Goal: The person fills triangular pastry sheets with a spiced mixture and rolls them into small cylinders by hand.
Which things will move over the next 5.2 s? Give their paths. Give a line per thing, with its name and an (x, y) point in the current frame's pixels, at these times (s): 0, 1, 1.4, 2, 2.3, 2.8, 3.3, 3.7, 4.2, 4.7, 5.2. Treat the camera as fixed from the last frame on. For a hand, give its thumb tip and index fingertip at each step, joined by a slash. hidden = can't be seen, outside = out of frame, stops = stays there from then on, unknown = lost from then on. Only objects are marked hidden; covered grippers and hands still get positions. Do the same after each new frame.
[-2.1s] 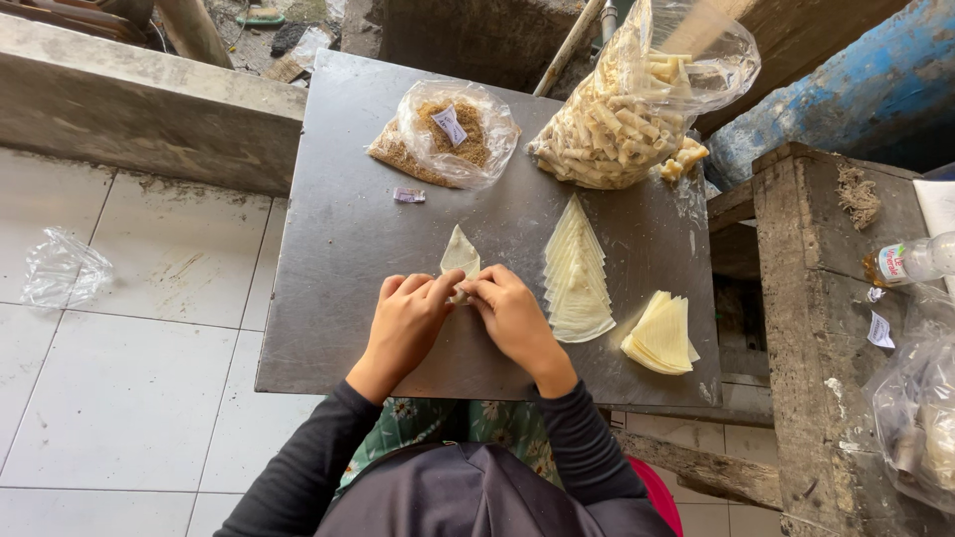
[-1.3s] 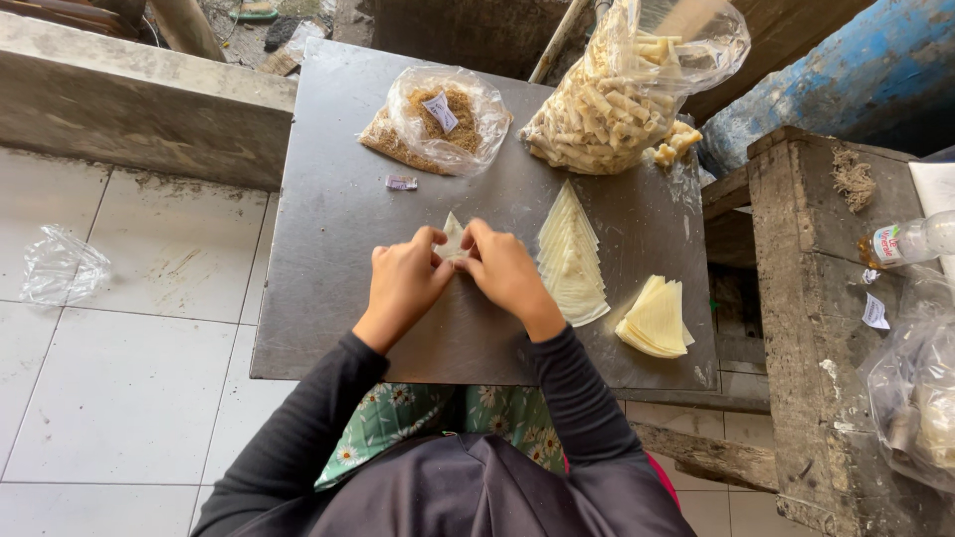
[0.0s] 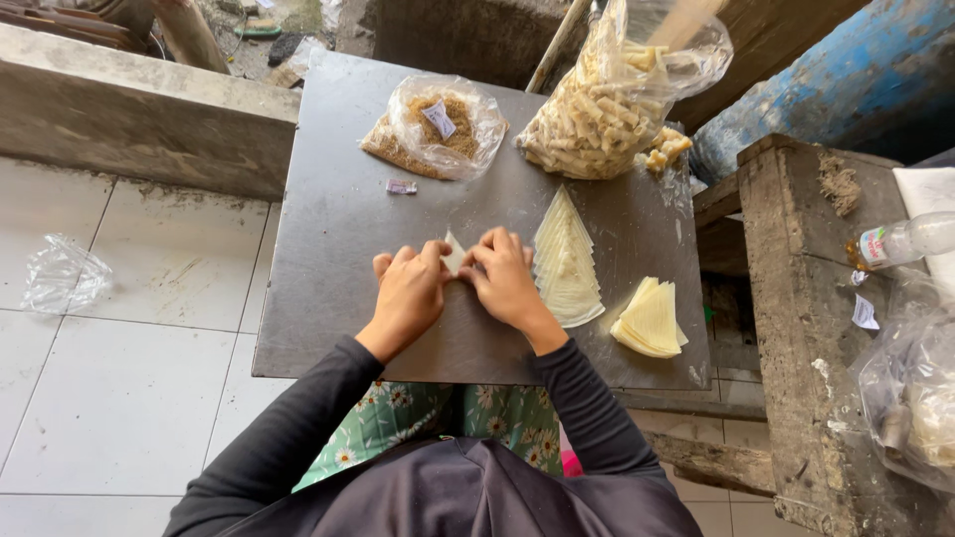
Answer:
triangular pastry sheet: (454, 258) (447, 290) (443, 271) (696, 5) hidden hidden hidden hidden hidden hidden hidden
triangular pastry sheet: hidden hidden hidden hidden (579, 277) (579, 277) (568, 272) (444, 286) (452, 287) stops
small purple paper scoop: (439, 119) (439, 119) (439, 119) (439, 119) (439, 119) (439, 119) (439, 119) (439, 119) (430, 125) (439, 146) (481, 159)
left hand: (444, 266)/(446, 246) (442, 293)/(410, 249) (417, 236)/(395, 187) (541, 326)/(536, 274) (551, 314)/(557, 280) (547, 299)/(553, 265) (494, 291)/(492, 257) (398, 293)/(380, 263) (413, 300)/(405, 270) (420, 302)/(402, 268) (426, 308)/(400, 269)
right hand: (463, 268)/(465, 263) (453, 287)/(475, 271) (440, 223)/(457, 219) (716, 6)/(710, 18) (606, 207)/(620, 191) (579, 303)/(581, 298) (569, 213)/(571, 210) (433, 208)/(439, 195) (444, 131)/(447, 131) (449, 132)/(441, 135) (497, 153)/(493, 150)

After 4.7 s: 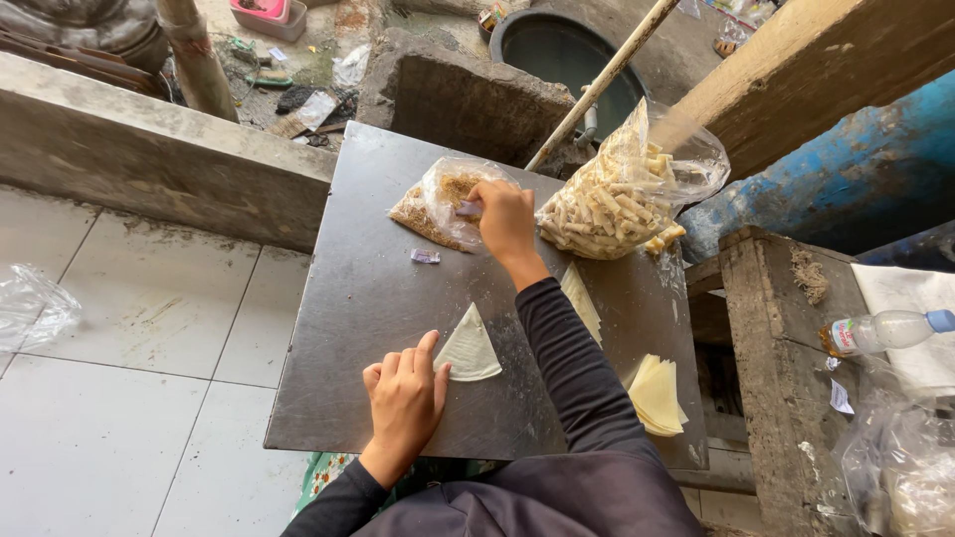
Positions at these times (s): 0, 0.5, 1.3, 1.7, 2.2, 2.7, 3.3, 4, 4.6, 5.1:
triangular pastry sheet: (470, 349) (470, 349) (470, 349) (470, 349) (470, 349) (480, 347) (479, 344) (479, 336) (473, 331) (472, 326)
small purple paper scoop: (469, 207) (515, 227) (491, 364) (505, 356) (505, 202) (496, 216) stops
left hand: (446, 364)/(433, 330) (453, 370)/(430, 331) (449, 370)/(434, 331) (452, 368)/(446, 332) (462, 366)/(461, 329) (473, 361)/(476, 328) (476, 359)/(477, 337) (474, 383)/(482, 347) (465, 361)/(477, 341) (477, 349)/(469, 315)
right hand: (481, 196)/(472, 197) (530, 222)/(527, 219) (498, 362)/(495, 353) (525, 349)/(516, 347) (519, 191)/(519, 188) (515, 299)/(516, 287) (508, 364)/(514, 360) (486, 371)/(484, 358) (479, 375)/(480, 360) (479, 354)/(489, 343)

